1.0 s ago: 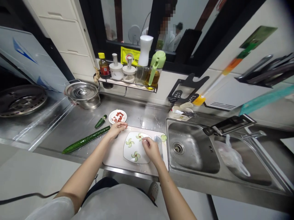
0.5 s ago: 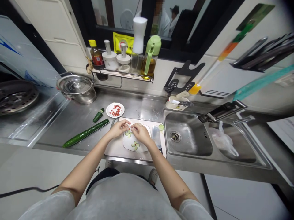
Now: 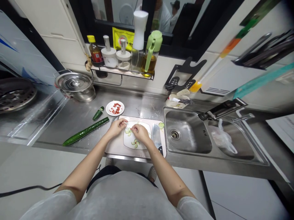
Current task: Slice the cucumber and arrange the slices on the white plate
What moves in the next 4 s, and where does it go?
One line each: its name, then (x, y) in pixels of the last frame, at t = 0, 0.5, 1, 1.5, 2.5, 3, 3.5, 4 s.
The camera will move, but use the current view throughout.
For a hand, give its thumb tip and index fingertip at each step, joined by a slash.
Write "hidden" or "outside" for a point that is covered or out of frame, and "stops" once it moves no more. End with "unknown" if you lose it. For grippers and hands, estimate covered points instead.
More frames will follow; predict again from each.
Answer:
white square plate: (136, 137) (136, 137) (136, 137) (136, 137) (136, 137) (136, 137) (137, 136) (141, 144)
left hand: (127, 125)/(127, 122) (127, 130)/(128, 128) (128, 131)/(128, 129) (128, 131)/(129, 129) (123, 127)/(122, 126) (124, 139)/(123, 134) (124, 140)/(124, 135) (125, 147)/(122, 139)
right hand: (133, 129)/(132, 130) (131, 131)/(131, 132) (131, 131)/(131, 132) (131, 131)/(131, 132) (139, 129)/(137, 129) (151, 147)/(152, 143) (147, 144)/(148, 141) (154, 150)/(156, 146)

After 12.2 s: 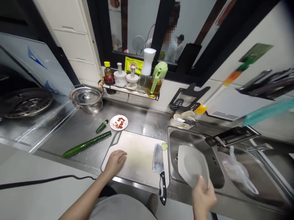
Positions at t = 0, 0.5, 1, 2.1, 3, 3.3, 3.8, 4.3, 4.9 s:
white square plate: (193, 166) (157, 131) (150, 129) stops
long green cucumber: (87, 144) (87, 144) (87, 144) (87, 144) (87, 144) (87, 144) (87, 144) (89, 142) (112, 156)
left hand: (125, 157)/(127, 155) (122, 157)/(124, 156) (118, 158)/(119, 157) (119, 159)/(120, 157) (125, 149)/(125, 147) (116, 140)/(116, 136) (99, 140)/(101, 133) (100, 138)/(103, 131) (120, 156)/(126, 149)
right hand: (198, 175)/(201, 174) (162, 134)/(164, 134) (156, 131)/(157, 130) (157, 134)/(157, 133) (159, 140)/(157, 139) (172, 156)/(172, 160) (159, 167)/(162, 164) (159, 171)/(163, 165) (159, 174)/(161, 168)

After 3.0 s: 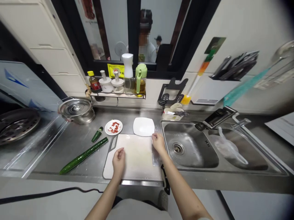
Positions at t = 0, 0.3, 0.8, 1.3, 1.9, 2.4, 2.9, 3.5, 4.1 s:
long green cucumber: (85, 156) (85, 156) (84, 155) (86, 153) (111, 161) (112, 161) (112, 159) (112, 162) (112, 163)
black-handled cleaver: (159, 163) (159, 163) (159, 160) (159, 162) (159, 164) (154, 158) (151, 157) (141, 160) (139, 160)
left hand: (123, 151)/(123, 149) (113, 144)/(112, 140) (96, 148)/(97, 141) (97, 146)/(99, 138) (120, 159)/(124, 151) (121, 161)/(127, 153) (129, 157)/(133, 151) stops
right hand: (154, 136)/(152, 135) (168, 147)/(169, 151) (159, 161)/(161, 157) (159, 165)/(162, 158) (160, 166)/(160, 161) (155, 162)/(156, 160) (153, 161)/(152, 161) (143, 168)/(141, 166) (143, 170)/(141, 164)

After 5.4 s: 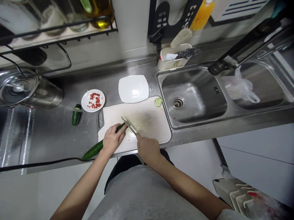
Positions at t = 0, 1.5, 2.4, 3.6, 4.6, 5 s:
black-handled cleaver: (136, 131) (134, 129) (134, 127) (151, 132) (138, 133) (137, 134)
left hand: (123, 132)/(126, 125) (124, 132)/(127, 124) (123, 132)/(126, 123) (126, 112)/(125, 112) (125, 129)/(127, 125) (125, 129)/(127, 126)
right hand: (141, 141)/(138, 134) (140, 138)/(137, 135) (140, 136)/(137, 133) (157, 136)/(152, 127) (141, 141)/(140, 139) (140, 145)/(139, 139)

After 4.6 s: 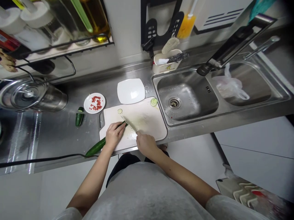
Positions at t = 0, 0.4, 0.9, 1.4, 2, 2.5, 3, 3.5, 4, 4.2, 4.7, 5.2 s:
black-handled cleaver: (136, 130) (135, 132) (134, 131) (134, 130) (135, 131) (142, 129) (149, 132) (150, 132) (153, 130) (151, 129) (138, 131) (136, 133)
thin round cucumber slice: hidden hidden hidden hidden hidden (121, 120) (130, 122) (126, 115) (124, 111) stops
left hand: (124, 128)/(126, 123) (124, 127)/(126, 125) (124, 127)/(126, 125) (124, 128)/(126, 125) (124, 127)/(126, 124) (121, 123)/(120, 118) (133, 125)/(131, 120) (126, 115)/(124, 114) (124, 111)/(124, 108) (123, 111)/(122, 108) (124, 128)/(126, 124) (123, 128)/(125, 124)
right hand: (139, 137)/(138, 136) (138, 142)/(137, 137) (139, 138)/(136, 137) (139, 139)/(137, 137) (139, 143)/(137, 138) (145, 135)/(144, 133) (151, 136)/(146, 128) (154, 138)/(150, 129) (155, 138)/(153, 129) (155, 136)/(152, 130) (141, 138)/(140, 137) (141, 140)/(138, 138)

